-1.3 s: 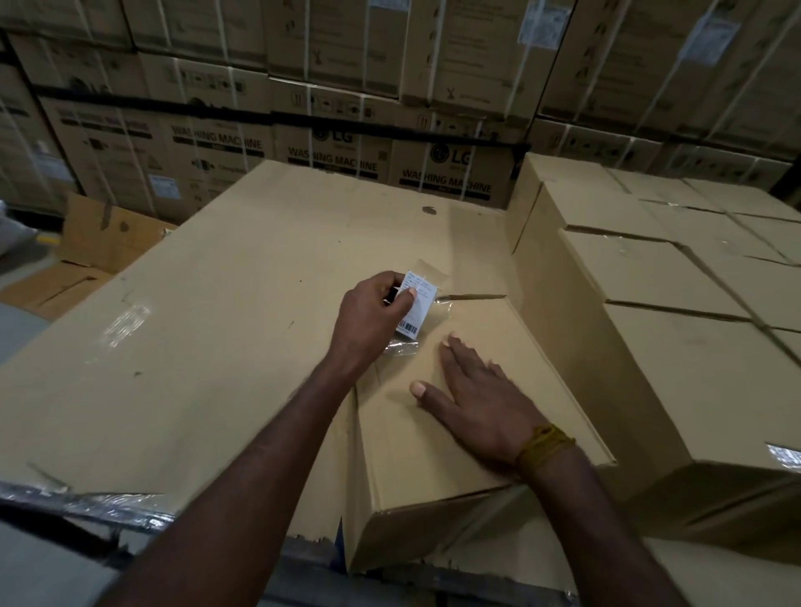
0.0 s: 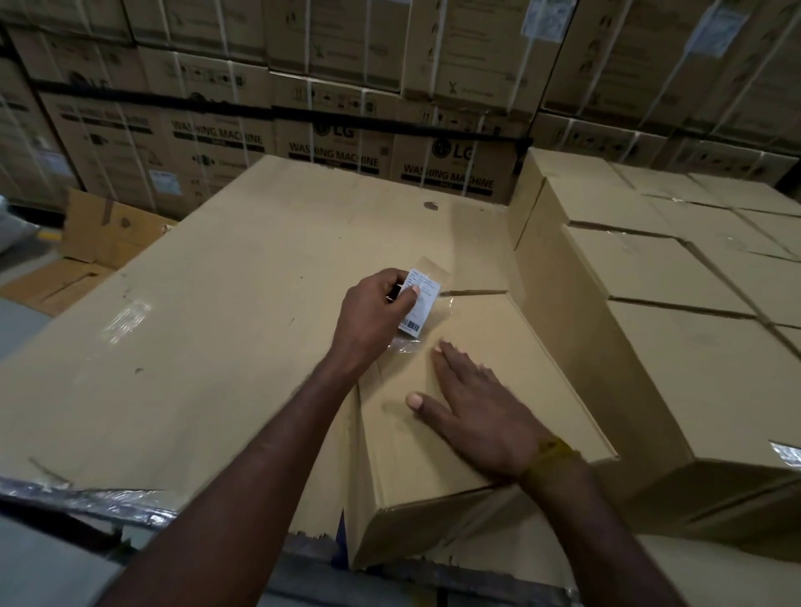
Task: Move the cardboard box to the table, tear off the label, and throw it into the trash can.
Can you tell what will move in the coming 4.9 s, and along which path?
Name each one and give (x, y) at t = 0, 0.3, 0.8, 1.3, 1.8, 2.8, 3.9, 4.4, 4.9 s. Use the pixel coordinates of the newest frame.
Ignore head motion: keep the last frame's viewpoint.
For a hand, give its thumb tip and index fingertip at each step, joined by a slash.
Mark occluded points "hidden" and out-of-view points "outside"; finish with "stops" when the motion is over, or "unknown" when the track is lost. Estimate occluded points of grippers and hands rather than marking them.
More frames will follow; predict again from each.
right hand: (409, 395)/(433, 341) (426, 469)/(438, 383) (428, 457)/(444, 376) (414, 431)/(440, 362) (408, 405)/(433, 345) (419, 387)/(443, 335) (430, 408)/(427, 350) (425, 424)/(406, 369) (458, 391)/(466, 345)

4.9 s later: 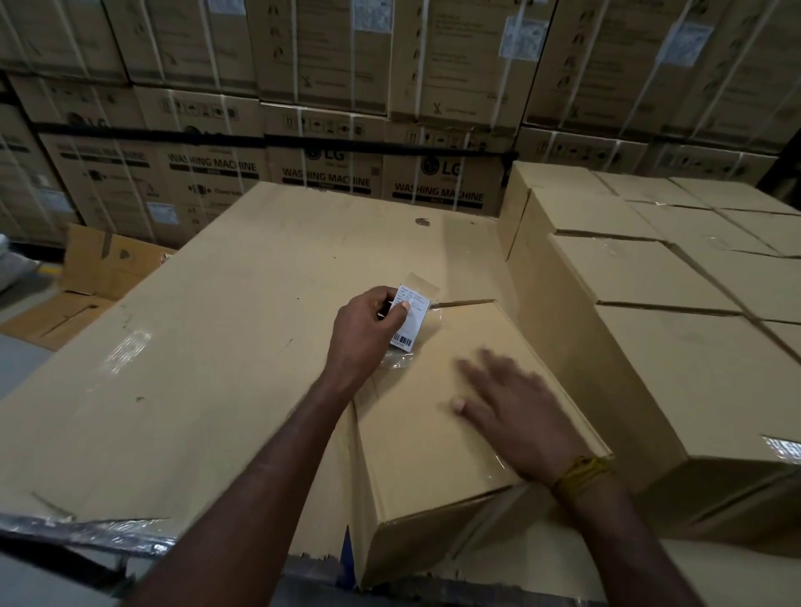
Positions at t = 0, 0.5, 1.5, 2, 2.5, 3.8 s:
small plain cardboard box: (463, 423) (456, 414) (503, 302) (504, 297) (504, 297) hidden
white barcode label with clear tape: (408, 318) (433, 402) (492, 266) (520, 278) (629, 598) outside
left hand: (401, 303)/(410, 302) (425, 380)/(437, 372) (491, 255)/(491, 263) (518, 268)/(520, 271) (618, 579)/(608, 562) outside
right hand: (449, 402)/(457, 357) (478, 498)/(464, 423) (492, 306)/(515, 276) (536, 277)/(539, 277) (639, 601)/(646, 587) outside

